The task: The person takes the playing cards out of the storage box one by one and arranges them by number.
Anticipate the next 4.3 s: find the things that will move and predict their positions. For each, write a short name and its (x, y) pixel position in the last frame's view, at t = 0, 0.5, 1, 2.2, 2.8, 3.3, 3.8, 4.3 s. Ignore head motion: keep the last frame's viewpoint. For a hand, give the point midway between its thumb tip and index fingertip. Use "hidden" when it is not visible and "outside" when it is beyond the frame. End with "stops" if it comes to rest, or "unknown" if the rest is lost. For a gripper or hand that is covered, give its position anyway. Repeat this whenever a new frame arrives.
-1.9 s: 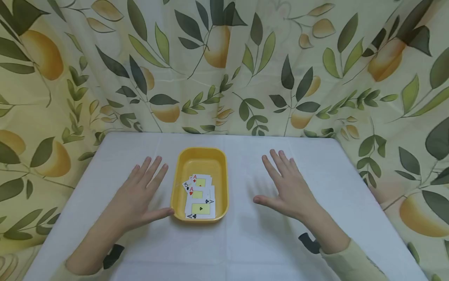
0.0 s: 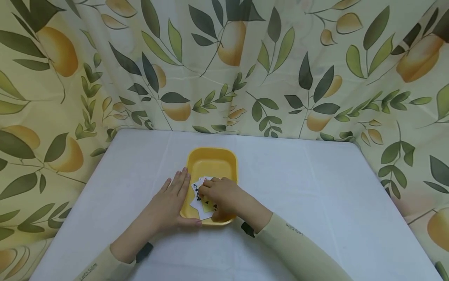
ace of clubs playing card: (207, 203) (209, 201) (208, 200) (231, 172) (246, 157) stops
right hand: (215, 207) (212, 204) (212, 203) (236, 173) (251, 157) (251, 151) (251, 153) (252, 155)

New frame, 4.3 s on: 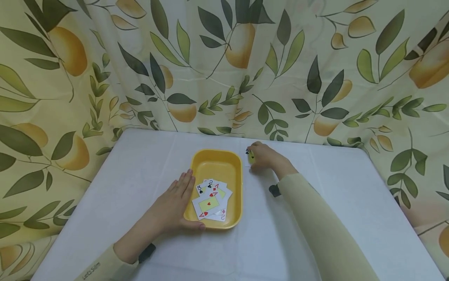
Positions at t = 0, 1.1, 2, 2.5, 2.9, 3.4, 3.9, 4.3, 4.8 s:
ace of hearts playing card: (208, 205) (207, 207) (211, 203) (209, 205) (207, 205) (218, 193) (249, 168) (267, 159) (279, 153)
right hand: (257, 158) (220, 209) (217, 205) (213, 207) (212, 207) (220, 191) (250, 166) (270, 158) (283, 153)

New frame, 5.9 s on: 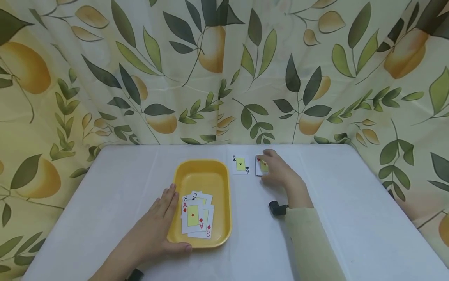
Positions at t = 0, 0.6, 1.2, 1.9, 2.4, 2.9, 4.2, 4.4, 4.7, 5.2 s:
ace of diamonds playing card: (193, 215) (193, 215) (193, 215) (193, 215) (193, 218) (195, 223) (196, 219) (200, 209) (215, 192) (239, 177)
right hand: (268, 166) (263, 163) (226, 175) (195, 216) (195, 225) (193, 229) (195, 217) (201, 209) (215, 192) (240, 177)

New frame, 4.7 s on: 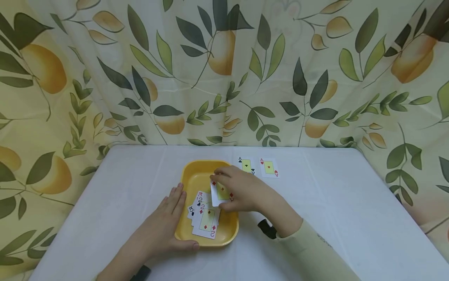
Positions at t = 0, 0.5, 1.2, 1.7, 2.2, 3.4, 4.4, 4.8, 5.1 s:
ace of diamonds playing card: (222, 191) (246, 178) (276, 166) (288, 164) (290, 166) stops
right hand: (222, 192) (247, 178) (278, 167) (290, 166) (292, 168) (282, 167) (215, 209) (212, 218) (210, 221)

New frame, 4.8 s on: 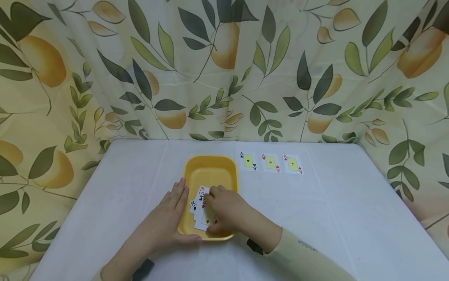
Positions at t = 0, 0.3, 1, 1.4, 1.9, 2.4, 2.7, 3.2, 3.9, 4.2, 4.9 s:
two of diamonds playing card: (208, 215) (208, 215) (205, 213) (205, 212) (206, 210) (214, 197) (228, 188) (246, 184) (251, 187) stops
right hand: (214, 214) (213, 217) (210, 216) (209, 214) (210, 212) (217, 199) (231, 190) (250, 185) (255, 188) (254, 187) (252, 181)

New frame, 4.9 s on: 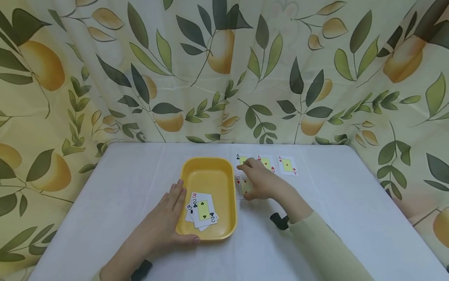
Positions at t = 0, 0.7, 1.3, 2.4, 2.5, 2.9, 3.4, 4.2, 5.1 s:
two of clubs playing card: (203, 210) (203, 210) (204, 211) (204, 210) (206, 207) (217, 195) (241, 188) (260, 188) (269, 186)
right hand: (247, 182) (218, 205) (209, 214) (209, 212) (211, 210) (222, 197) (246, 189) (265, 190) (273, 187)

